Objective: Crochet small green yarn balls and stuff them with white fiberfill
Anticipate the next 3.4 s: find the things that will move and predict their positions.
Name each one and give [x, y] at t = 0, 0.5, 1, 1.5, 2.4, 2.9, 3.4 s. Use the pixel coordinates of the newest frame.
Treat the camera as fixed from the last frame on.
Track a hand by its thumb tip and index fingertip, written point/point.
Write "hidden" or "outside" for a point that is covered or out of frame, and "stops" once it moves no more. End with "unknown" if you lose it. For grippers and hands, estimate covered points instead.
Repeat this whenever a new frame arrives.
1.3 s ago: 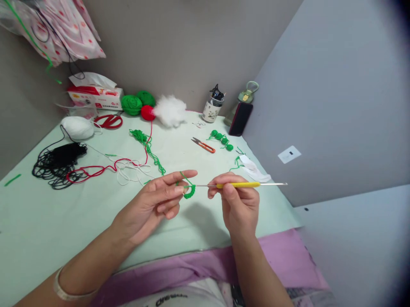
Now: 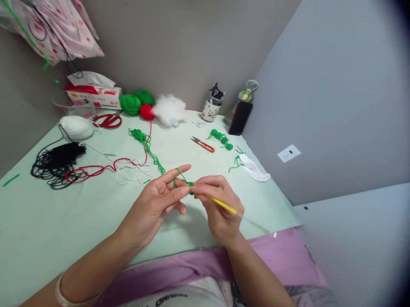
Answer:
yellow-handled crochet hook: [224, 206] [237, 196] [211, 224] [233, 179] [236, 201] [227, 208] [231, 195]
green crochet ring with working yarn: [191, 188] [190, 193] [193, 188] [188, 191] [190, 188] [194, 192] [197, 196]
left hand: [194, 187]/[193, 165] [190, 187]/[195, 175] [196, 188]/[195, 168] [188, 187]/[194, 176] [190, 183]/[194, 171] [194, 186]/[197, 172] [197, 191]/[199, 174]
right hand: [203, 193]/[193, 188] [214, 191]/[205, 190] [196, 200]/[186, 193] [223, 178]/[215, 180] [212, 193]/[203, 187] [204, 195]/[195, 189] [207, 190]/[201, 187]

